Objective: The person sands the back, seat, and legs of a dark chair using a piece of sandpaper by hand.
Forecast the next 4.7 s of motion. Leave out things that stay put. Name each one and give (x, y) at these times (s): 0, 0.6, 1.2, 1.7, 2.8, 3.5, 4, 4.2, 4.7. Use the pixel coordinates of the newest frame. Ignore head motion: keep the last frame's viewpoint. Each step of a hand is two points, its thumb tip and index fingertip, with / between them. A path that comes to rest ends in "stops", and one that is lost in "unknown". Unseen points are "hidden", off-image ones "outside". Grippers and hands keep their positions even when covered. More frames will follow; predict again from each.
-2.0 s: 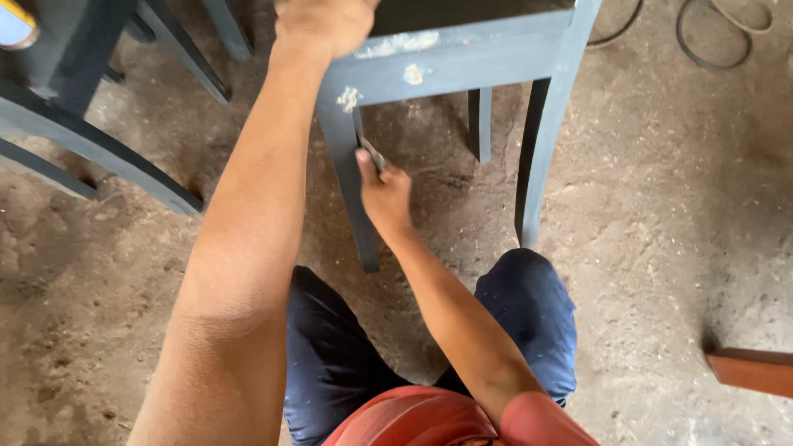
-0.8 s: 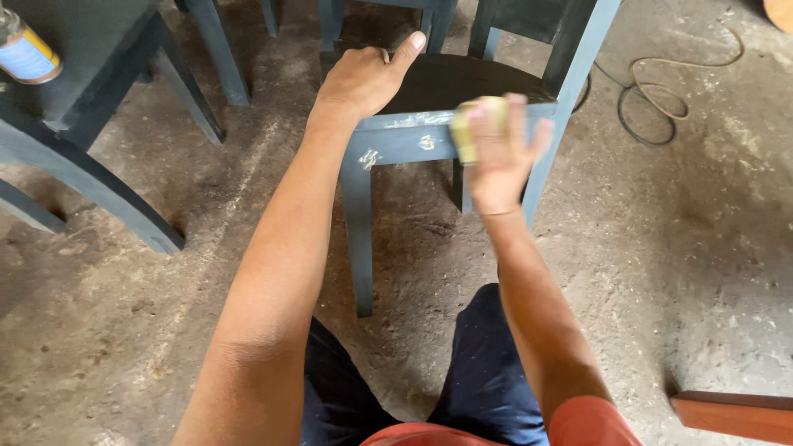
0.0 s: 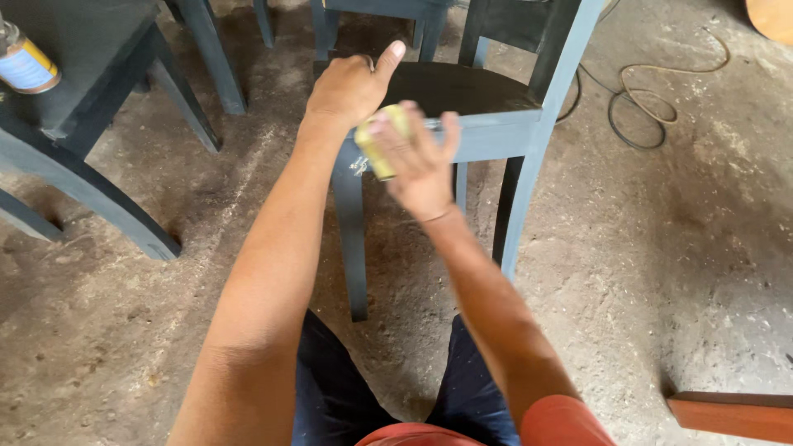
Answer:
folded yellow and dark sandpaper: (382, 140) (469, 118) (474, 133) (446, 127) (498, 126) (419, 245) (404, 238) (385, 253) (395, 246)
left hand: (403, 45)/(378, 88) (409, 60)/(375, 93) (410, 65)/(374, 99) (392, 55)/(375, 89) (392, 63)/(355, 62) (375, 74)/(333, 76) (364, 76)/(324, 72) (366, 75)/(326, 71) (380, 70)/(343, 79)
right hand: (401, 152)/(397, 125) (465, 117)/(494, 82) (468, 118)/(477, 108) (423, 128)/(429, 124) (511, 113)/(513, 106) (424, 232)/(413, 227) (389, 252)/(402, 213) (375, 279)/(382, 222) (376, 269)/(395, 225)

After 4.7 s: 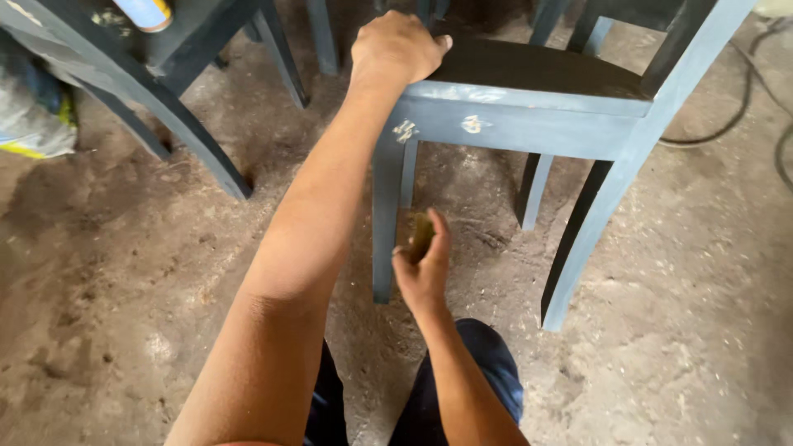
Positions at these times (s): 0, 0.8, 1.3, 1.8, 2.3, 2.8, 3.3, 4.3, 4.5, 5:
folded yellow and dark sandpaper: (421, 237) (399, 254) (416, 299) (405, 270) (416, 285) (390, 152) (379, 164) (379, 167) (393, 133) (389, 159)
left hand: (446, 44)/(407, 49) (464, 54)/(445, 70) (461, 62)/(432, 65) (469, 66)/(436, 61) (460, 74)/(419, 72) (441, 67)/(408, 68) stops
right hand: (397, 255)/(426, 216) (380, 265)/(396, 243) (400, 295)/(406, 282) (376, 281)/(381, 261) (404, 277)/(408, 265) (382, 172)/(390, 149) (370, 172)/(382, 147) (375, 166)/(386, 140) (383, 159)/(392, 131) (386, 168)/(395, 142)

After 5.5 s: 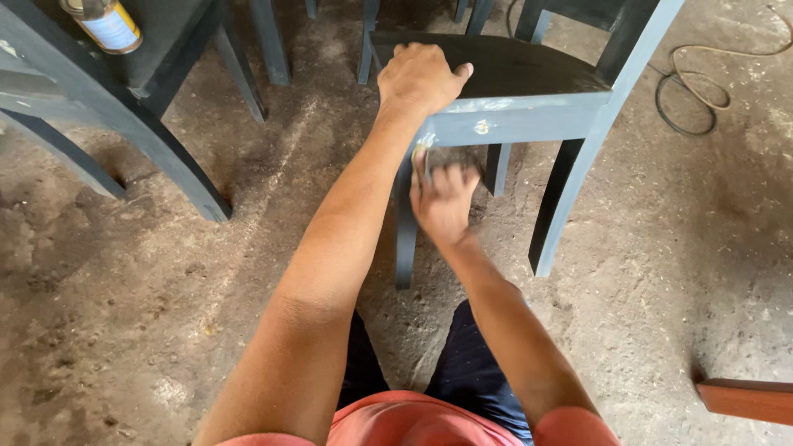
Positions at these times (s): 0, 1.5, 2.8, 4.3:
folded yellow and dark sandpaper: (423, 161) (425, 149) (428, 168) (507, 142)
left hand: (470, 69)/(433, 74) (465, 73)/(430, 68) (467, 59)/(445, 59) (467, 66)/(427, 64)
right hand: (415, 172)/(421, 146) (419, 175)/(424, 147) (429, 179)/(428, 195) (492, 142)/(514, 118)

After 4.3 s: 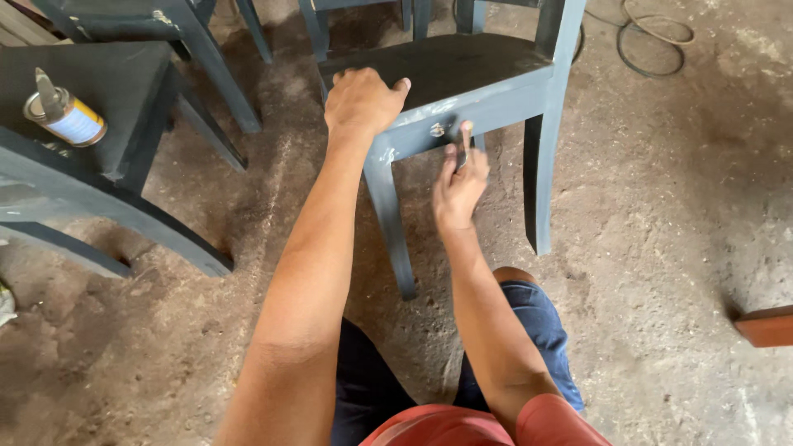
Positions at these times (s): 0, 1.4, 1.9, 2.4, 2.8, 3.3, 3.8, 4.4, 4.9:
folded yellow and dark sandpaper: (465, 144) (424, 153) (415, 162) (432, 150) (413, 157) (423, 146) (416, 144) (428, 134) (425, 134)
right hand: (451, 146)/(465, 120) (422, 165)/(422, 152) (421, 175)/(424, 157) (426, 159)/(427, 155) (412, 167)/(417, 144) (423, 154)/(425, 141) (418, 156)/(421, 152) (419, 138)/(421, 135) (418, 143)/(419, 139)

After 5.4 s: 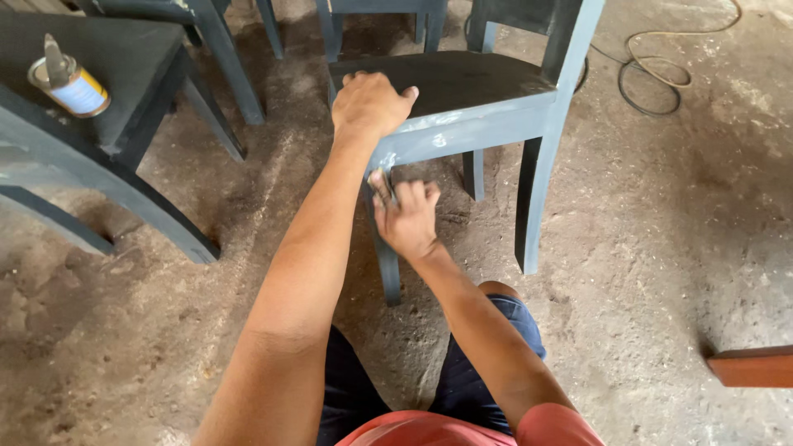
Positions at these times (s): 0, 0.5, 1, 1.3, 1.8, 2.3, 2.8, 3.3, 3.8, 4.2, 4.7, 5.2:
folded yellow and dark sandpaper: (384, 186) (392, 155) (395, 170) (404, 168) (395, 168) (392, 169) (418, 154) (398, 173) (408, 209) (395, 193) (428, 227) (412, 167)
right hand: (377, 192)/(379, 165) (387, 178)/(389, 152) (397, 179)/(396, 153) (399, 180)/(396, 159) (392, 182)/(394, 155) (390, 175)/(393, 163) (406, 173)/(403, 177) (399, 186)/(402, 180) (399, 205)/(398, 202) (393, 194)/(394, 197) (422, 214)/(420, 210) (429, 164)/(420, 141)

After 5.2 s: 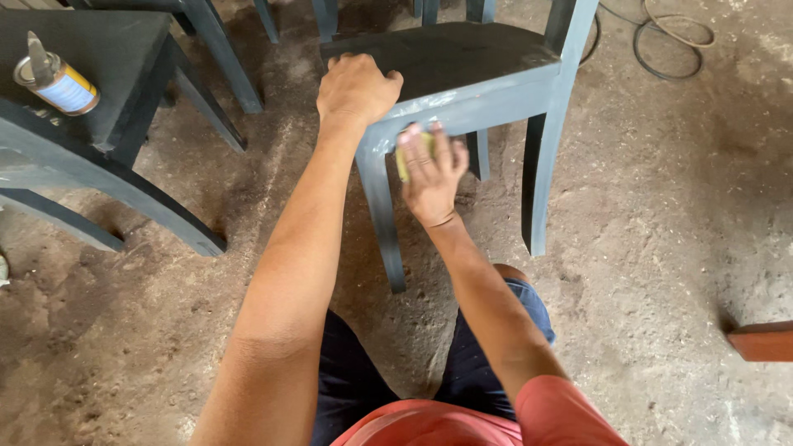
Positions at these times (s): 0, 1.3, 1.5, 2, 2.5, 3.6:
folded yellow and dark sandpaper: (410, 156) (354, 167) (504, 118) (453, 127) (467, 131) (420, 92)
left hand: (395, 74)/(366, 76) (392, 67)/(366, 81) (394, 71)/(365, 80) (395, 72)/(368, 79) (393, 76)/(365, 80) (437, 132)/(410, 76)
right hand: (427, 153)/(417, 128) (365, 162)/(359, 145) (495, 132)/(498, 113) (460, 143)/(454, 115) (440, 149)/(432, 130) (442, 77)/(420, 87)

